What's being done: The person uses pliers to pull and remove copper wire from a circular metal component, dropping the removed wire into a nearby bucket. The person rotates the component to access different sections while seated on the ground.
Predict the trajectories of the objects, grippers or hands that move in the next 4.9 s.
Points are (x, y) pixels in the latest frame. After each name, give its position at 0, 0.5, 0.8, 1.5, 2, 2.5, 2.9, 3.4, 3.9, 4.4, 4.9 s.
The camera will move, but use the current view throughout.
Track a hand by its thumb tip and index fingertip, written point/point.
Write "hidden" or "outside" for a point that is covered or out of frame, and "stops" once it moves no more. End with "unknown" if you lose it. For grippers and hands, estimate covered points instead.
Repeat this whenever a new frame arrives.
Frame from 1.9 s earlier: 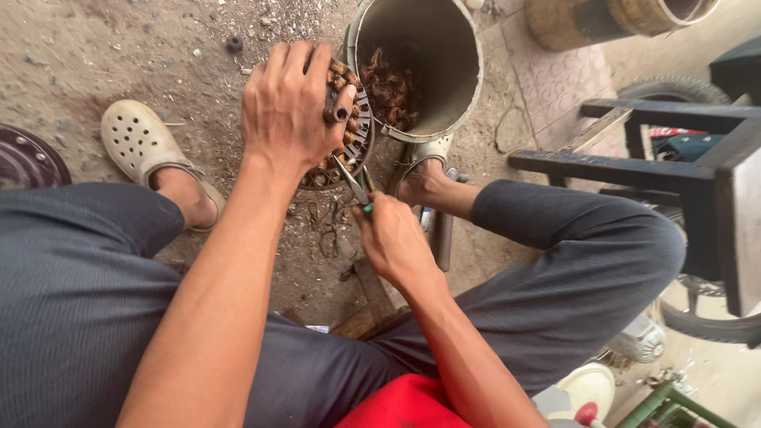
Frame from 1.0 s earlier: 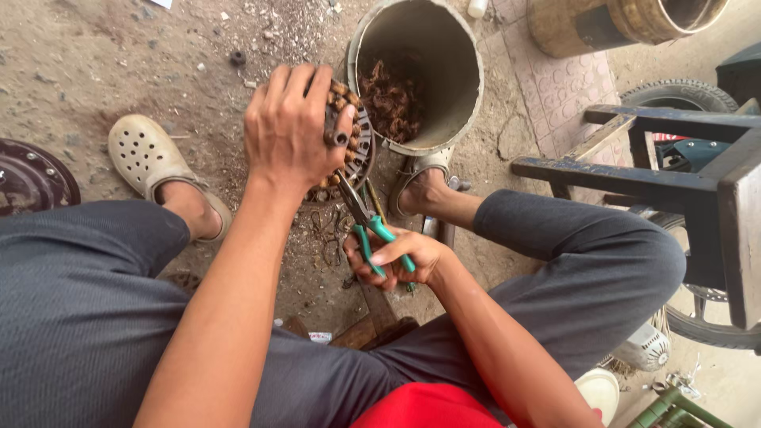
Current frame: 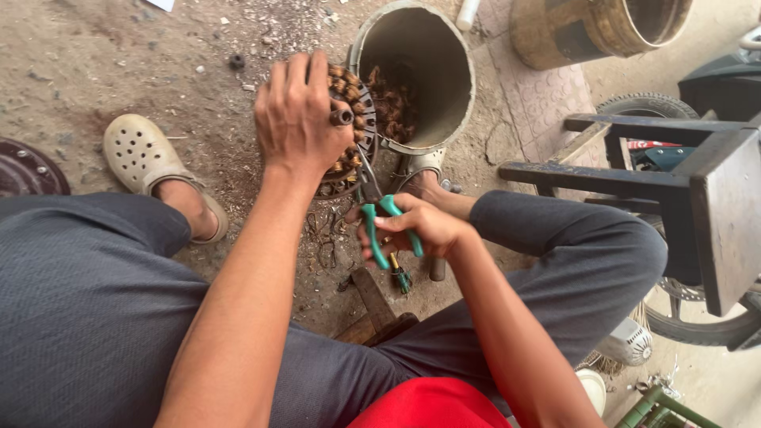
green-handled needle-nose pliers: (376, 203) (372, 203) (378, 205) (375, 208) (377, 201) (378, 183) (354, 213) (365, 206) (360, 200) (364, 212) (360, 212)
left hand: (314, 94)/(313, 55) (318, 100)/(316, 60) (317, 98)/(324, 62) (320, 102)/(321, 61) (314, 97)/(320, 59) (319, 94)/(316, 61) (320, 98)/(317, 59) (318, 95)/(316, 61) (320, 99)/(319, 63) (328, 101)/(318, 66) (334, 93)/(326, 82)
right hand: (379, 220)/(356, 215) (363, 236)/(357, 224) (368, 237)/(353, 230) (369, 232)/(354, 225) (360, 226)/(367, 223) (385, 199)/(386, 184) (366, 241)/(359, 230) (360, 228)/(374, 188) (366, 223)/(367, 177) (350, 242)/(356, 216) (355, 242)/(361, 215)

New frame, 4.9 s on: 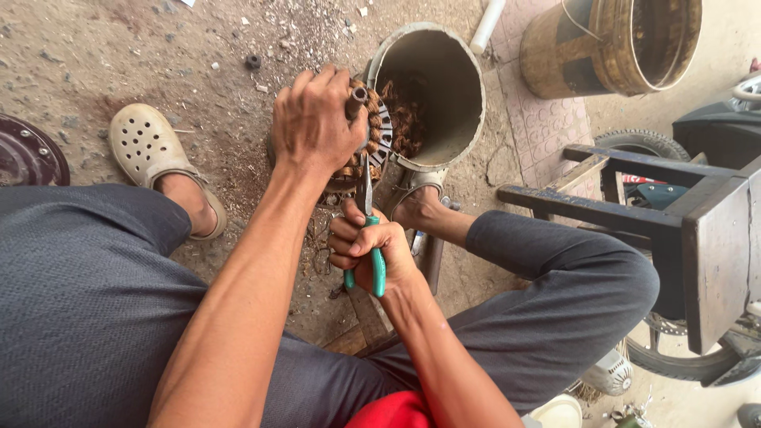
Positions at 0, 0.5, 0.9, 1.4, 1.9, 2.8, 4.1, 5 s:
green-handled needle-nose pliers: (366, 220) (362, 223) (374, 211) (388, 200) (388, 188) (436, 173) (394, 233) (404, 219)
circular metal stator with copper coils: (342, 131) (344, 135) (340, 124) (342, 121) (341, 110) (346, 122) (349, 141) (360, 142)
small bundle of copper wire: (372, 171) (373, 174) (376, 162) (374, 158) (374, 147) (442, 114) hidden hidden
left hand: (350, 98)/(342, 86) (357, 97)/(353, 107) (348, 93)/(341, 66) (374, 91)/(325, 42) (371, 83)/(330, 50) (368, 86)/(339, 56) (378, 148)/(354, 78) (386, 145)/(366, 82)
right hand: (359, 249)/(367, 223) (350, 248)/(357, 222) (358, 239)/(354, 202) (366, 219)/(384, 225) (390, 221)/(385, 223) (418, 208)/(413, 185) (389, 259)/(384, 246) (409, 240)/(404, 216)

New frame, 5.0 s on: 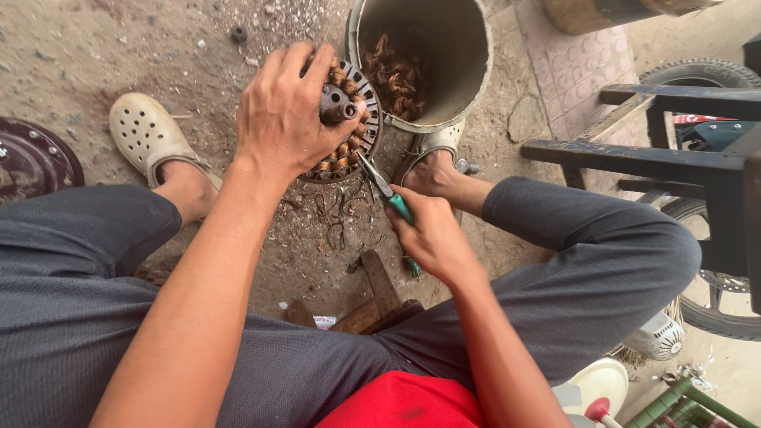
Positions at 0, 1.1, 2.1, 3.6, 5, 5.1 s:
green-handled needle-nose pliers: (390, 196) (381, 197) (386, 179) (357, 221) (374, 206) (368, 214)
left hand: (357, 117)/(321, 47) (352, 89)/(315, 53) (334, 91)/(320, 57) (337, 88)/(328, 61) (330, 82)/(319, 59) (326, 82)/(324, 61)
right hand: (397, 218)/(390, 192) (372, 216)/(375, 227) (397, 178)/(401, 170) (359, 257)/(358, 239) (374, 245)/(374, 222) (373, 254)/(365, 225)

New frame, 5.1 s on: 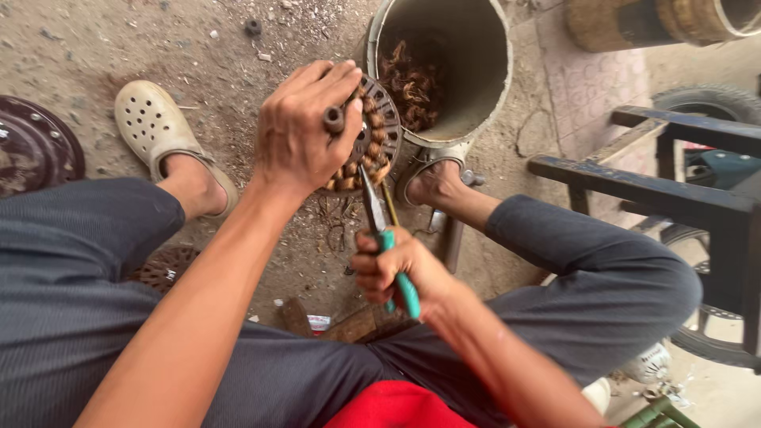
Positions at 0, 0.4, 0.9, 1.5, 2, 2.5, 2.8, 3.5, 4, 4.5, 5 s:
green-handled needle-nose pliers: (383, 238) (368, 237) (376, 248) (423, 338) (398, 380) (384, 233) (403, 203) (389, 325) (407, 287) (393, 244) (385, 191)
circular metal stator with copper coils: (345, 134) (351, 129) (356, 151) (404, 182) (420, 205) (345, 141) (332, 136) (366, 144) (410, 167) (364, 144) (349, 109)
left hand: (353, 98)/(353, 74) (350, 90)/(359, 67) (379, 96)/(367, 137) (384, 82)/(375, 160) (372, 77)/(347, 167) (429, 80)/(397, 125) (398, 58)/(376, 113) (287, 49)/(273, 105) (365, 95)/(336, 151) (395, 110)/(376, 152) (387, 54)/(381, 109)
right hand: (384, 281)/(378, 249) (360, 281)/(357, 249) (371, 290)/(367, 261) (407, 409)/(402, 343) outside/(372, 380) (377, 267)/(380, 228) (413, 232)/(411, 189) (414, 384)/(319, 327) (435, 337)/(329, 303) (382, 268)/(366, 257) (400, 211)/(389, 193)

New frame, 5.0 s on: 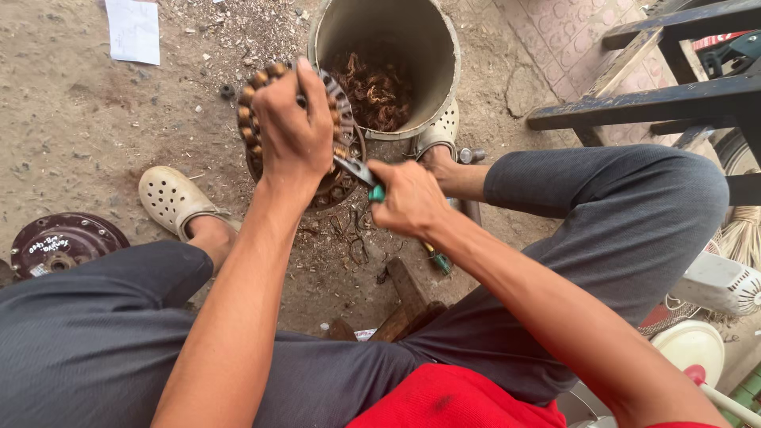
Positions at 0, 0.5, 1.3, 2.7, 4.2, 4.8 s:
green-handled needle-nose pliers: (371, 183) (377, 133) (383, 216) (380, 200) (395, 184) (394, 203)
circular metal stator with copper coils: (295, 117) (287, 91) (323, 137) (306, 151) (319, 137) (307, 137)
left hand: (307, 61)/(324, 107) outside/(292, 56) (304, 93)/(304, 143) (291, 98)/(296, 146) (315, 93)/(284, 98) (325, 104)/(273, 74)
right hand: (389, 197)/(377, 184) (399, 155)/(394, 129) (377, 222)/(351, 230) (394, 220)/(386, 190) (407, 202)/(396, 219) (417, 239)/(403, 232)

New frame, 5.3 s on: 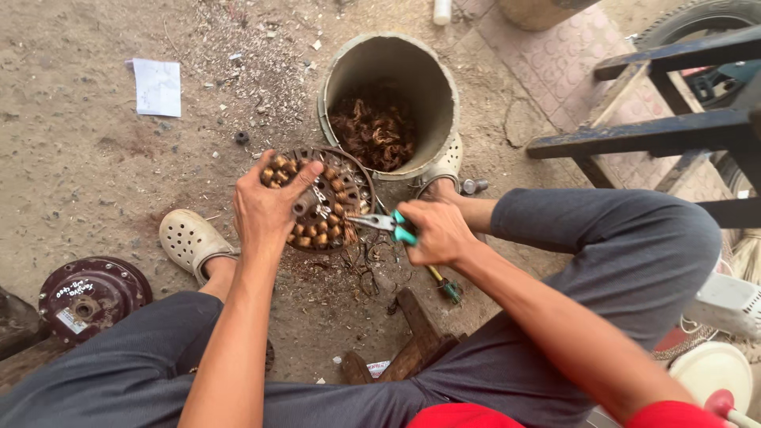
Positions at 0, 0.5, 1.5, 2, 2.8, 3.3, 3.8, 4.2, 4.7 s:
green-handled needle-nose pliers: (391, 225) (392, 227) (408, 256) (391, 212) (396, 227) (388, 217) (399, 222) (380, 268) (348, 253)
circular metal stator with copper coils: (310, 200) (312, 198) (317, 196) (314, 194) (313, 201) (308, 200) (306, 193) (318, 199) (322, 187)
left hand: (321, 169)/(270, 158) (322, 168)/(278, 157) (325, 164)/(289, 156) (323, 166)/(290, 156) (327, 171)/(283, 155) (326, 170)/(282, 156) (318, 163)/(276, 151) (323, 165)/(295, 160) (321, 154)/(302, 161)
right hand: (415, 239)/(409, 225) (400, 236)/(411, 231) (413, 283)/(403, 243) (403, 229)/(402, 196) (389, 247)/(395, 253) (407, 227)/(399, 195) (426, 252)/(406, 232) (398, 310)/(386, 284) (353, 292)/(352, 274)

